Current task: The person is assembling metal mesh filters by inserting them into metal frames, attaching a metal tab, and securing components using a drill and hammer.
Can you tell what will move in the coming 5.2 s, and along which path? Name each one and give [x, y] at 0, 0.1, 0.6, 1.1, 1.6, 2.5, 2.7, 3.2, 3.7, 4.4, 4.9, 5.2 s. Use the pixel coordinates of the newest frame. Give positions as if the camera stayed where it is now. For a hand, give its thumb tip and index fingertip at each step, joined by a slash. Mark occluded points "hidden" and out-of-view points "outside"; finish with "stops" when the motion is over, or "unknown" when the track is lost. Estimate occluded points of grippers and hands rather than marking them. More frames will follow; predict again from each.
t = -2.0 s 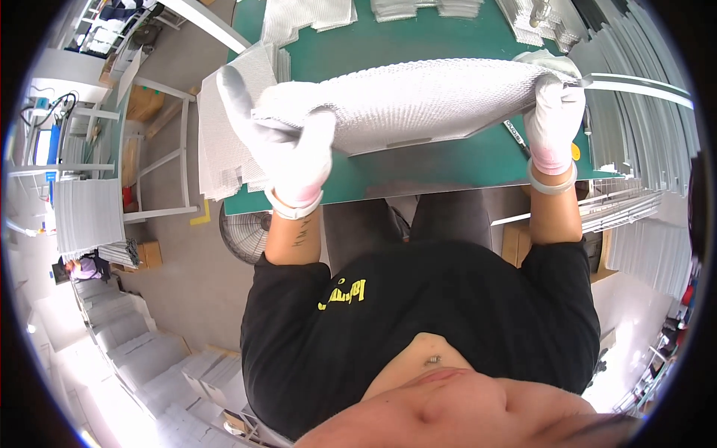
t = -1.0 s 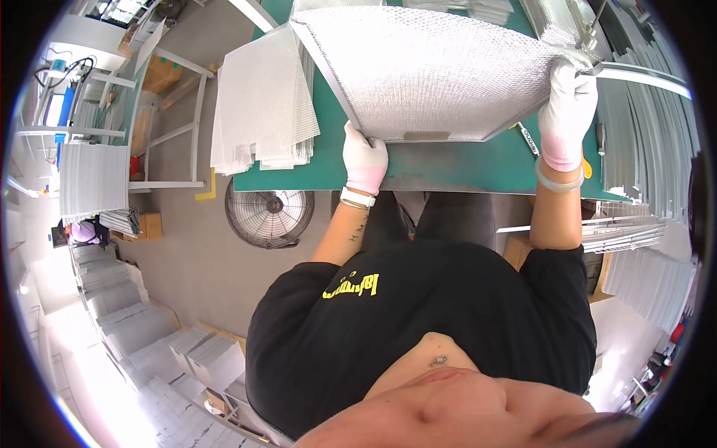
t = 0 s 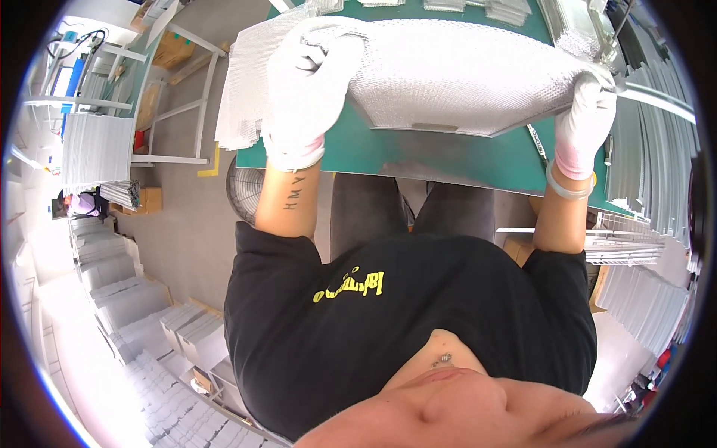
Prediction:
framed metal mesh filter: [450, 76] [446, 80] [444, 78] [442, 82] [436, 78] [430, 79] [423, 75] [424, 73] [448, 72] [445, 91] [439, 63] [431, 61]
yellow plastic scraper: [594, 179] [594, 179] [594, 179] [594, 179] [594, 179] [594, 179] [594, 179] [594, 179] [594, 179] [542, 173] [380, 123] [380, 116]
left hand: [351, 55]/[348, 46] [343, 50]/[343, 42] [344, 56]/[347, 51] [354, 49]/[360, 35] [351, 35]/[348, 14] [363, 24]/[309, 1] [350, 24]/[309, 2] [339, 29]/[312, 4] [310, 36]/[295, 13] [290, 71]/[261, 50] outside outside
right hand: [579, 74]/[570, 62] [580, 86]/[569, 69] [577, 71]/[639, 60] [560, 82]/[547, 51] [534, 58]/[510, 23] [473, 35]/outside [472, 35]/[420, 1] [470, 39]/[414, 7] [593, 149]/[598, 129] [552, 192]/[556, 178] [402, 134]/[404, 124] [408, 129]/[411, 119]

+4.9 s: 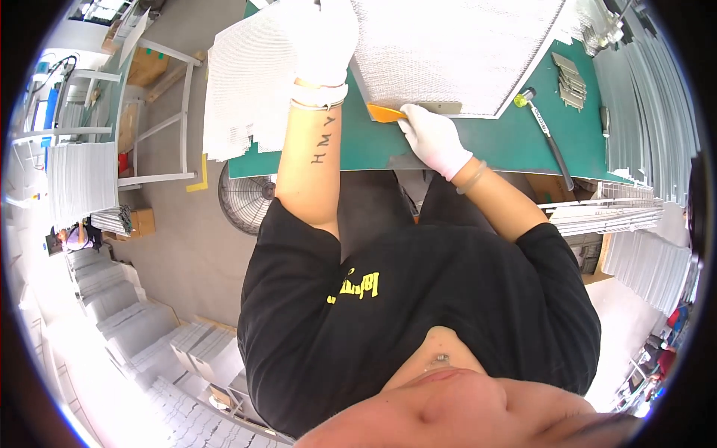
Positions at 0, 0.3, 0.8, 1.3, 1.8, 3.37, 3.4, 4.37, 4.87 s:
framed metal mesh filter: [448, 47] [438, 45] [442, 50] [460, 52] [451, 52] [545, 114] [427, 43] [438, 60] [441, 63]
yellow plastic scraper: [388, 114] [392, 109] [390, 108] [394, 113] hidden [588, 127] stops
small hammer with black grip: [547, 134] [547, 134] [547, 134] [547, 134] [547, 134] [564, 137] [570, 137] [691, 202] [559, 125]
left hand: outside outside outside outside outside [570, 77]/[602, 85] [559, 85]/[590, 91] [560, 103]/[546, 73] [567, 110]/[551, 100]
right hand: [402, 124]/[403, 113] [409, 118]/[411, 108] [400, 119]/[405, 111] [419, 118]/[417, 113] [395, 123]/[388, 114] [557, 150]/[560, 140] [562, 152]/[564, 140] [652, 203]/[680, 171] [556, 138]/[558, 108]

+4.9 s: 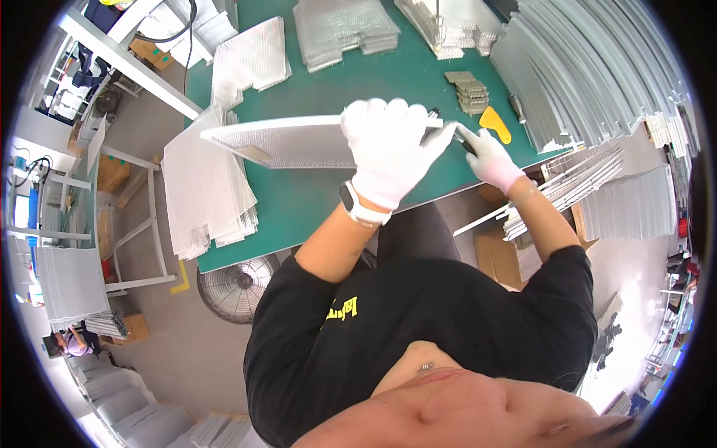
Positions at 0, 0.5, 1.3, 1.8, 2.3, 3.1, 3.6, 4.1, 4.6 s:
framed metal mesh filter: [319, 141] [320, 137] [323, 130] hidden hidden [358, 200] [425, 237] [428, 244] [445, 246]
orange drill with gray screw feeder: hidden [383, 2] [395, 31] [348, 58] [356, 114] [399, 55] [393, 104] [386, 129] [420, 140]
left hand: [443, 128]/[419, 128] [435, 122]/[415, 131] [440, 117]/[435, 106] [435, 125]/[434, 118] [423, 142]/[418, 140] [354, 251]/[360, 237] [414, 225]/[405, 217] [415, 234]/[410, 212] [431, 239]/[431, 217]

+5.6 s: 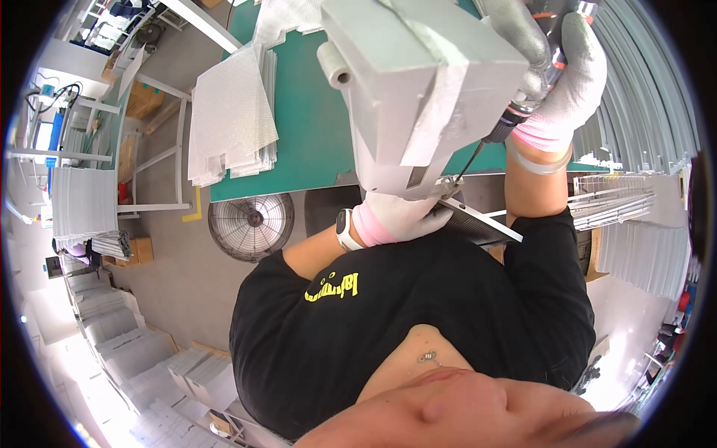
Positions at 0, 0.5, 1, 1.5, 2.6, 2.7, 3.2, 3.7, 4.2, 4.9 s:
framed metal mesh filter: [459, 218] [475, 233] [462, 220] [429, 197] hidden hidden hidden hidden hidden hidden
orange drill with gray screw feeder: [459, 78] [469, 116] [454, 83] hidden outside stops
notched metal mesh sheet: [229, 116] [229, 116] [229, 116] [229, 116] [249, 99] [320, 101] [375, 113] stops
fine whitish notched mesh sheet: [294, 16] [294, 16] [294, 16] [294, 16] [294, 16] [294, 16] [294, 16] outside outside outside
left hand: [445, 206]/[453, 182] [449, 220]/[456, 198] [439, 207]/[442, 184] [426, 171]/[415, 134] [278, 146]/[269, 118] [367, 163]/[364, 134] [295, 31]/[285, 34] [276, 23]/[258, 21] [269, 10]/[237, 8] [267, 17]/[235, 13]
right hand: [633, 48]/outside [547, 126]/[463, 41] [551, 31]/outside [542, 52]/outside unknown

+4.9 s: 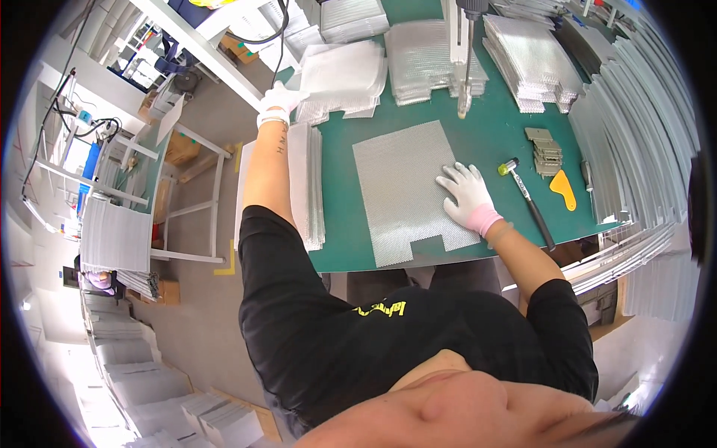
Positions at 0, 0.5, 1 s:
fine whitish notched mesh sheet: [339, 78] [345, 76] [319, 62]
left hand: [306, 93]/[274, 85] [313, 95]/[290, 94] [253, 100]/[254, 94]

